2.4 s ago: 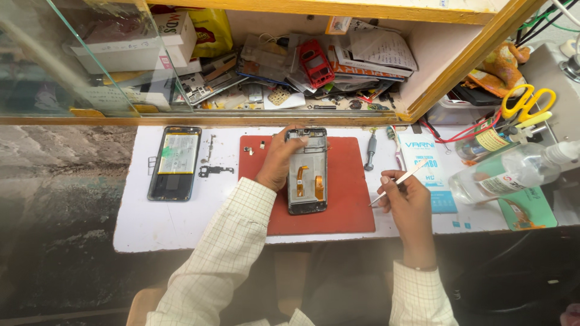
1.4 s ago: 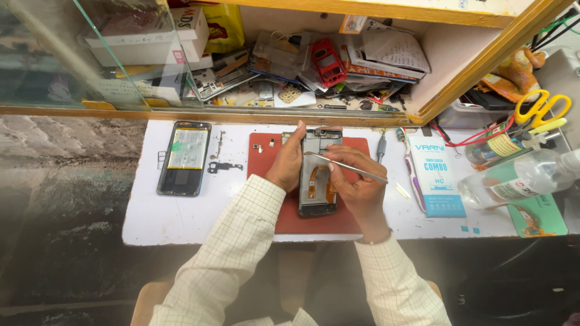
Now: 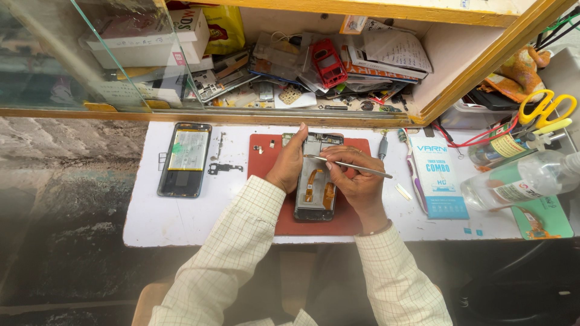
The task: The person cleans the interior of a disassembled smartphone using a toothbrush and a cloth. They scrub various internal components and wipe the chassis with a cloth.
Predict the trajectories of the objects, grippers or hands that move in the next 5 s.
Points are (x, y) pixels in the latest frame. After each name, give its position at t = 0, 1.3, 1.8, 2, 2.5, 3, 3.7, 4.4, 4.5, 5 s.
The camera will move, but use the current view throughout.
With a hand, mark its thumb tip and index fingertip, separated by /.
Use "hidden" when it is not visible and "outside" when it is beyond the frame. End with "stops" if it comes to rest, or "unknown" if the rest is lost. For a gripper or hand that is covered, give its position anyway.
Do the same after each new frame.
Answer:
metal tweezers: (350, 166) (352, 166) (352, 166) (353, 167) (446, 165) (425, 169) (413, 176) stops
purple and white toothbrush: (413, 172) (413, 172) (413, 172) (413, 172) (413, 172) (413, 172) (408, 172) (340, 174) (346, 172) (355, 178)
left hand: (301, 125)/(326, 134) (302, 126)/(327, 134) (302, 126)/(327, 134) (303, 126)/(328, 136) (296, 118)/(335, 127) (295, 119)/(335, 129) (293, 120)/(333, 128) (295, 119)/(332, 128) (293, 120)/(333, 129) (290, 121)/(328, 128)
right hand: (330, 166)/(329, 159) (334, 166)/(331, 160) (333, 167)/(332, 160) (334, 166)/(333, 159) (414, 174)/(421, 165) (414, 180)/(424, 175) (411, 180)/(419, 180) (368, 176)/(354, 163) (375, 173)/(362, 161) (370, 184)/(365, 170)

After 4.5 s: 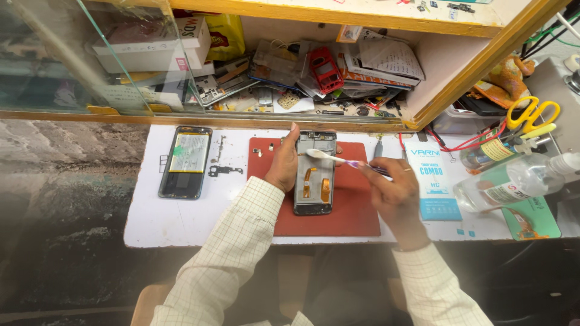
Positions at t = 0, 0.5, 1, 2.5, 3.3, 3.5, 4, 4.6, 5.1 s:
purple and white toothbrush: (352, 163) (358, 170) (329, 176) (361, 176) (332, 171) (345, 166) (328, 172) (323, 172) (335, 167)
left hand: (294, 124)/(332, 133) (290, 125)/(327, 131) (284, 127)/(320, 125) (306, 129)/(320, 140) (285, 126)/(322, 123) (285, 125)/(321, 121) (283, 125)/(322, 122) (274, 126)/(320, 121) (276, 126)/(321, 122)
right hand: (372, 174)/(360, 162) (368, 185)/(363, 172) (340, 191)/(339, 179) (360, 193)/(362, 180) (333, 189)/(332, 175) (343, 182)/(342, 170) (328, 192)/(326, 176) (325, 192)/(323, 176) (338, 185)/(336, 171)

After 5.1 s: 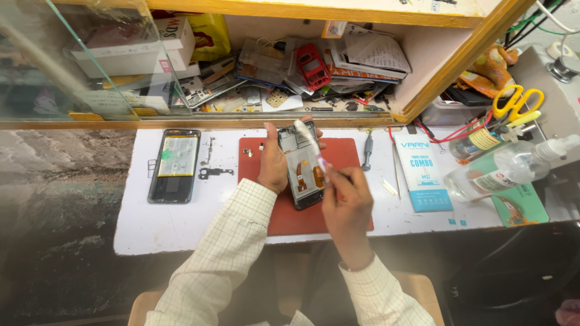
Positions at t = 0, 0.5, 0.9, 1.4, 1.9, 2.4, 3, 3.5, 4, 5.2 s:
smartphone chassis with orange flex cables: (302, 166) (304, 168) (310, 176) (312, 181) stops
purple and white toothbrush: (322, 162) (394, 171) (394, 171) (384, 167) (382, 166) (389, 172) stops
clear spray bottle: (503, 170) (503, 170) (503, 170) (503, 170) (503, 170) (503, 170) (503, 170) (503, 170) (503, 170) outside
left hand: (264, 123)/(310, 117) (276, 122)/(310, 132) (290, 128)/(293, 147) (292, 140)/(293, 136) (291, 143)/(294, 139) (284, 141)/(295, 138) stops
right hand: (329, 180)/(326, 166) (390, 189)/(396, 176) (395, 182)/(400, 175) (380, 175)/(388, 166) (383, 174)/(389, 165) (431, 195)/(440, 184) (464, 190)/(470, 179) (372, 195)/(371, 178) (389, 238)/(385, 228) outside

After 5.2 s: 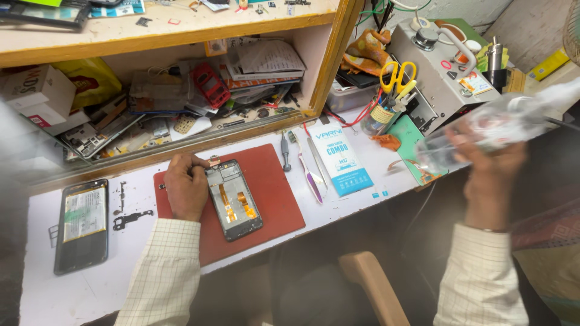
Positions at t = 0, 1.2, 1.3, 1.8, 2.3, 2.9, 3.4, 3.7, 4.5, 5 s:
clear spray bottle: (489, 129) (390, 137) stops
small orange cloth: (387, 141) (452, 119) (454, 115) (427, 89) (428, 98) (431, 95) (450, 87) (368, 152) (254, 211) (253, 205)
left hand: (195, 168)/(204, 165) (194, 167)/(203, 165) (194, 168)/(203, 166) (193, 169)/(202, 167) (193, 169)/(202, 167) (194, 169)/(203, 168) (192, 168)/(200, 167) (202, 166)/(209, 162) (248, 204)/(248, 203) (222, 181)/(200, 168)
right hand: (457, 139)/(489, 116) (445, 122)/(449, 114) (453, 113)/(456, 104) (427, 89)/(424, 79) (423, 95)/(414, 93) (431, 92)/(423, 90) (447, 85)/(441, 77) (370, 149)/(368, 136) (271, 204)/(261, 192) (257, 196)/(253, 193)

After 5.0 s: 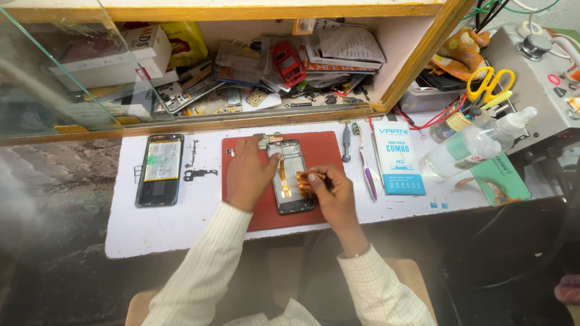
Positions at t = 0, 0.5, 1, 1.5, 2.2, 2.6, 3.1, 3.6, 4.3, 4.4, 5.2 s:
small orange cloth: (306, 184) (301, 184) (309, 151) (306, 147) (302, 143) (301, 142) (301, 142) (302, 143) (299, 138) stops
gray precision screwdriver: (346, 142) (346, 142) (346, 142) (346, 142) (346, 142) (342, 137) (344, 154) (340, 159) (313, 149) (314, 149) (320, 148)
left hand: (279, 155)/(261, 138) (282, 149)/(266, 141) (295, 145)/(294, 130) (297, 144)/(297, 131) (289, 139)/(290, 133) (290, 139)/(289, 131) (290, 139)/(289, 130) stops
right hand: (311, 176)/(307, 173) (305, 178)/(300, 176) (313, 146)/(315, 138) (304, 143)/(309, 137) (346, 142)/(354, 133) (346, 148)/(350, 145) (341, 156)/(343, 150) (322, 159)/(325, 145) (302, 143)/(303, 131) stops

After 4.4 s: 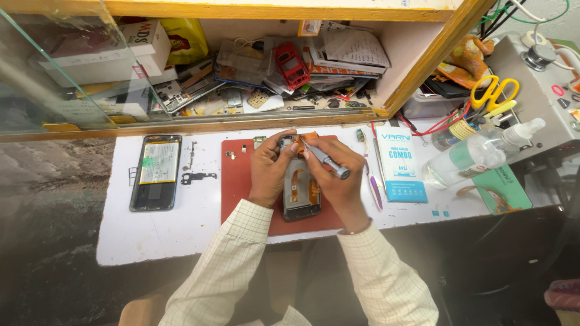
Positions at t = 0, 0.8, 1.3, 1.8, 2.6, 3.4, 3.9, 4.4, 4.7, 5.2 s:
smartphone chassis with orange flex cables: (300, 178) (302, 178) (301, 178) (302, 177) (302, 178) (294, 172) (289, 170) (259, 196) (277, 216) (280, 196)
small orange cloth: (306, 143) (307, 145) (306, 145) (306, 143) (306, 144) (293, 136) (288, 134) (262, 157) (286, 181) (328, 172)
gray precision screwdriver: (326, 158) (333, 158) (330, 160) (328, 157) (365, 149) (382, 152) (373, 155) stops
left hand: (297, 146)/(298, 132) (298, 145)/(298, 131) (299, 149)/(297, 133) (298, 149)/(297, 133) (294, 147)/(293, 133) (282, 140)/(278, 126) (274, 137)/(271, 125) (246, 159)/(247, 150) (270, 180)/(272, 170) (270, 165)/(272, 159)
right hand: (310, 151)/(312, 138) (313, 151)/(313, 140) (312, 154)/(313, 143) (308, 149)/(308, 138) (375, 148)/(357, 139) (385, 162)/(375, 146) (400, 160)/(399, 146) (372, 192)/(373, 183) (305, 202)/(313, 179) (333, 170)/(334, 165)

